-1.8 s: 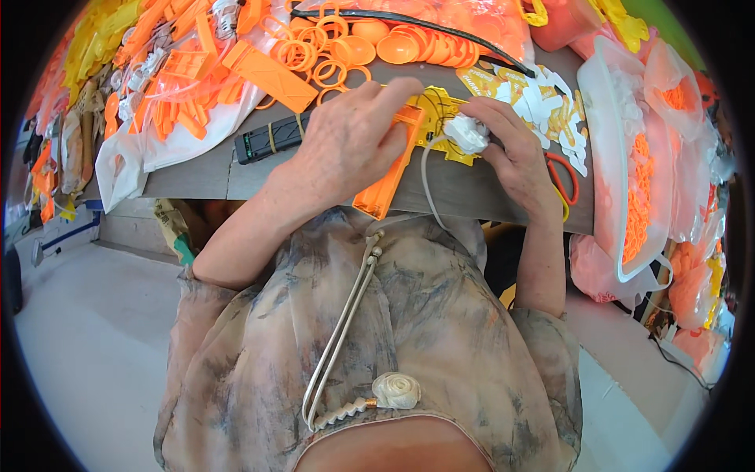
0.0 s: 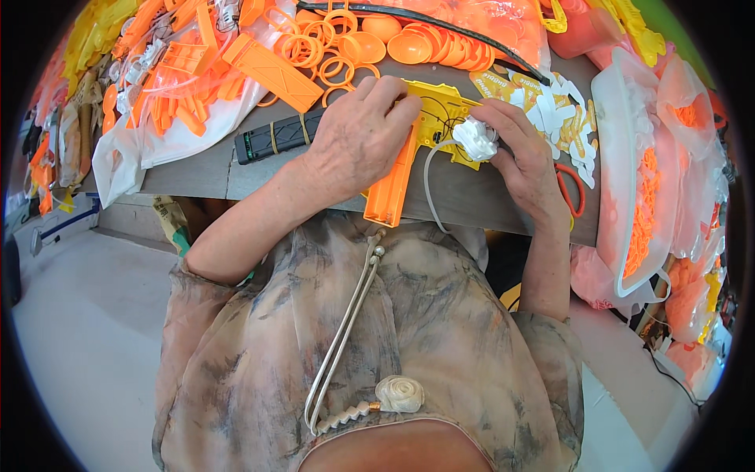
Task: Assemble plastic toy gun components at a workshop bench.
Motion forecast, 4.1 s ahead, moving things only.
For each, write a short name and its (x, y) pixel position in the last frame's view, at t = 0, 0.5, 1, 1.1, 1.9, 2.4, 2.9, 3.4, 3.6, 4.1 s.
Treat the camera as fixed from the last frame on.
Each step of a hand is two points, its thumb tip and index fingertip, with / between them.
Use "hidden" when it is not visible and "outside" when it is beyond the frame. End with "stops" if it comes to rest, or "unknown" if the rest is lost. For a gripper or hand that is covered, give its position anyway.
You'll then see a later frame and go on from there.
orange battery compartment insert: (392, 175) (383, 180) (381, 181) (381, 185) (388, 163) (387, 148) (389, 158) stops
white bubble motor mechanism: (474, 139) (472, 140) (472, 141) (472, 142) (470, 143) (462, 136) (461, 131) stops
left hand: (401, 125)/(415, 103) (406, 118)/(423, 94) (408, 119)/(422, 98) (408, 121)/(421, 102) (405, 119)/(432, 99) (394, 105)/(431, 90) (393, 113)/(423, 96) (387, 117)/(401, 91) (380, 112)/(396, 93) (382, 114)/(407, 99)
right hand: (500, 156)/(477, 113) (498, 155)/(475, 114) (495, 154)/(474, 115) (494, 153)/(474, 115) (489, 154)/(472, 115) (481, 149)/(470, 112) (476, 145)/(470, 111) (474, 146)/(469, 109) stops

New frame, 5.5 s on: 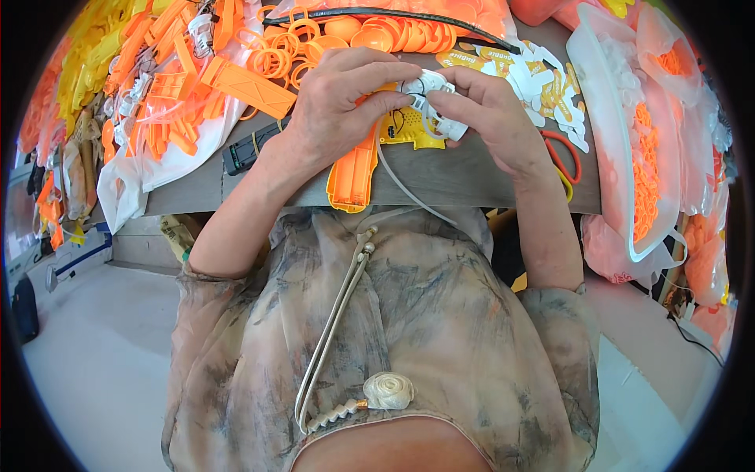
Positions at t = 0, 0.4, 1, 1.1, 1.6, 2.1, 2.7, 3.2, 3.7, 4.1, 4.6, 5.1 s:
white bubble motor mechanism: (435, 101) (433, 98) (434, 99) (433, 99) (429, 101) (429, 101) (424, 102) (422, 101) (420, 101) (426, 102) (424, 113) (424, 122)
left hand: (402, 101)/(413, 75) (395, 103)/(396, 94) (399, 100)/(403, 96) (401, 102)/(402, 97) (389, 116)/(387, 110) (392, 110)/(385, 96) (390, 110)/(388, 89) (395, 118)/(388, 110) (395, 124)/(397, 118) (390, 117)/(404, 114) (398, 117)/(391, 95) (376, 129)/(393, 99)
right hand: (433, 92)/(418, 88) (429, 89)/(422, 84) (430, 90)/(421, 85) (430, 90)/(420, 85) (427, 88)/(417, 79) (425, 88)/(417, 78) (418, 91)/(412, 79) (416, 89)/(413, 79) (417, 90)/(414, 78) (416, 92)/(413, 82) (411, 97)/(406, 89) (408, 106)/(402, 93)

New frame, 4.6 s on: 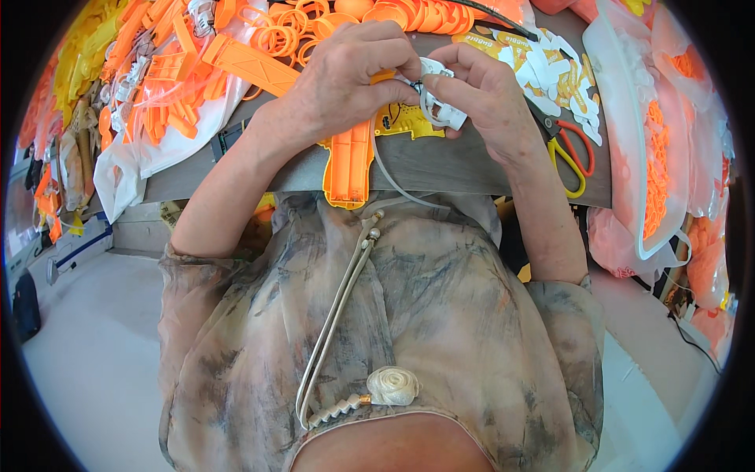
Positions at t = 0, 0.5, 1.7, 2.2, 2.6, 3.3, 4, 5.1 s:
yellow toy gun shell half: (396, 119) (396, 119) (396, 119) (408, 130) (439, 106) (407, 95) (377, 85) (349, 87)
orange battery compartment insert: (350, 160) (350, 160) (350, 160) (352, 165) (366, 151) (347, 141) (326, 138) (311, 142)
white bubble motor mechanism: (439, 94) (439, 104) (428, 113) (414, 92) (383, 56) (378, 40) (371, 34) (349, 36)
left hand: (411, 98)/(405, 75) (387, 109)/(405, 80) (394, 109)/(430, 81) (382, 98)/(401, 54) (360, 83)/(349, 22) (380, 76)/(371, 14) (365, 72)/(362, 14) (338, 87)/(331, 16)
right hand: (426, 77)/(420, 69) (423, 86)/(416, 73) (424, 98)/(411, 65) (421, 141)/(427, 61) (420, 137)/(434, 28) (387, 120)/outside (385, 99)/outside (346, 108)/outside

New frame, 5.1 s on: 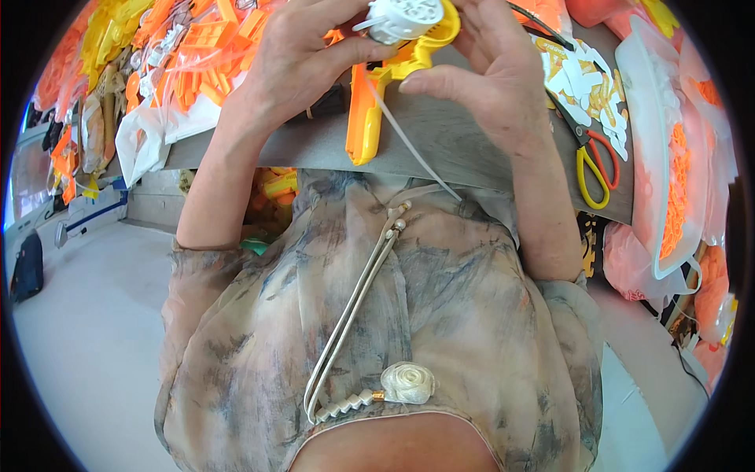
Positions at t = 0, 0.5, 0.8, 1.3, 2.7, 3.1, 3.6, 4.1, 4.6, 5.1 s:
yellow toy gun shell half: (403, 59) (400, 61) (410, 71) (459, 81) (434, 55) stops
orange battery compartment insert: (357, 109) (357, 110) (364, 114) (381, 132) (406, 73) stops
white bubble motor mechanism: (402, 18) (382, 22) (396, 30) (480, 49) (469, 39) stops
red and yellow handled scissors: (586, 147) (586, 147) (586, 147) (586, 147) (586, 147) (586, 147) (583, 143) (545, 225) (501, 221) (501, 217)
thin clear plastic tube: (408, 142) (408, 142) (408, 142) (408, 142) (471, 119) (465, 130) (465, 130) (461, 142) stops
left hand: (385, 66)/outside (364, 62)/(364, 18) (371, 63)/(378, 22) (440, 68)/(475, 13) (416, 70)/(439, 39) (409, 69)/(435, 34) (480, 199)/(484, 203) (478, 202)/(482, 223) stops
right hand: (393, 84)/outside (379, 83)/outside (382, 102)/(452, 5) (464, 108)/(491, 20) (495, 179)/(504, 170) (501, 201)/(508, 180) (600, 178)/(604, 149) (533, 266)/(542, 187) (492, 252)/(490, 203) (486, 237)/(486, 205)

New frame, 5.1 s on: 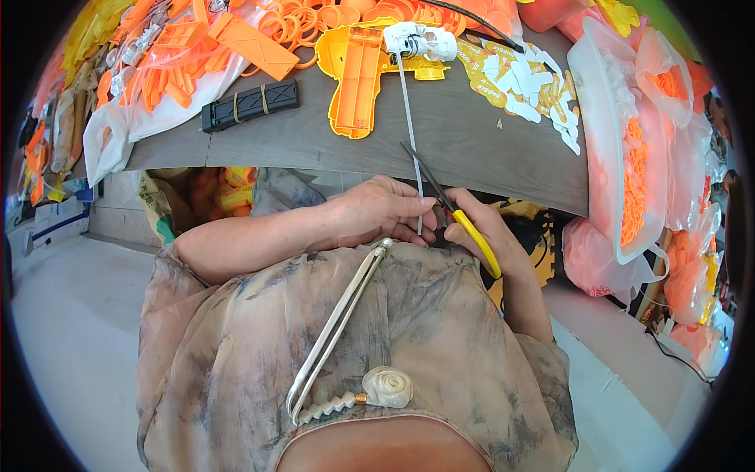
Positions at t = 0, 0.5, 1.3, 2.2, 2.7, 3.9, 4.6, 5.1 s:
red and yellow handled scissors: (455, 212) (458, 212) (508, 191) (540, 137) stops
translucent round plastic cap: hidden hidden hidden hidden hidden hidden (470, 80) (450, 75)
thin clear plastic tube: (412, 139) (413, 140) (406, 103) (406, 103) (421, 133) (435, 103) (445, 83) (428, 79)
left hand: (433, 198)/(434, 222) (434, 198)/(435, 223) (336, 175)/(342, 162) (92, 134)/(89, 130) (415, 148)/(440, 123) (425, 115)/(429, 101) (428, 88)/(427, 85) (415, 84)/(411, 79)
right hand: (442, 232)/(440, 204) (440, 233)/(442, 205) (503, 207)/(504, 167) (414, 181)/(431, 150) (438, 149)/(442, 135) (608, 99)/(610, 99) (483, 87)/(457, 58) (476, 81)/(440, 49)

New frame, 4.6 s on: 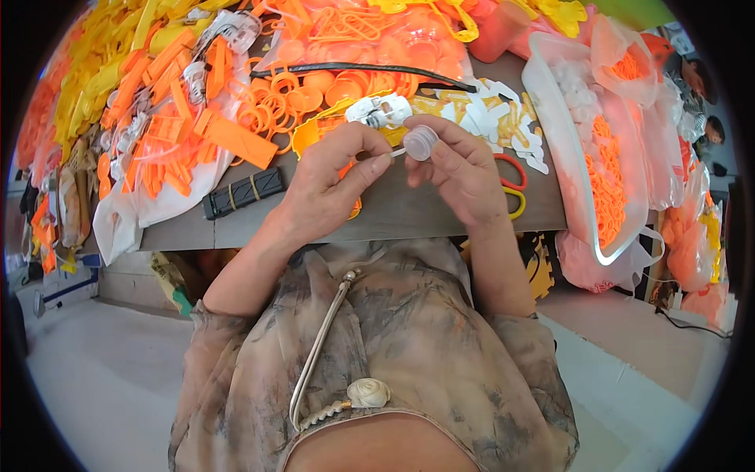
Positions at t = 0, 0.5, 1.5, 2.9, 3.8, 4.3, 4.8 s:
translucent round plastic cap: (420, 143) (401, 144) (375, 168) (385, 135) (377, 130) (376, 134) (379, 138)
thin clear plastic tube: (398, 152) (384, 150) hidden (421, 147) (391, 137) (400, 158) (399, 166)
left hand: (383, 162)/(382, 158) (372, 159)/(368, 155) (358, 165)/(365, 163) (381, 154)/(387, 124) (370, 143)/(379, 113) (371, 146)/(383, 119) (371, 149)/(388, 126)
right hand: (430, 148)/(406, 122) (422, 146)/(389, 119) (370, 188)/(374, 146) (466, 163)/(452, 160) (387, 133)/(386, 145) (407, 140)/(405, 139) (440, 149)/(444, 130)

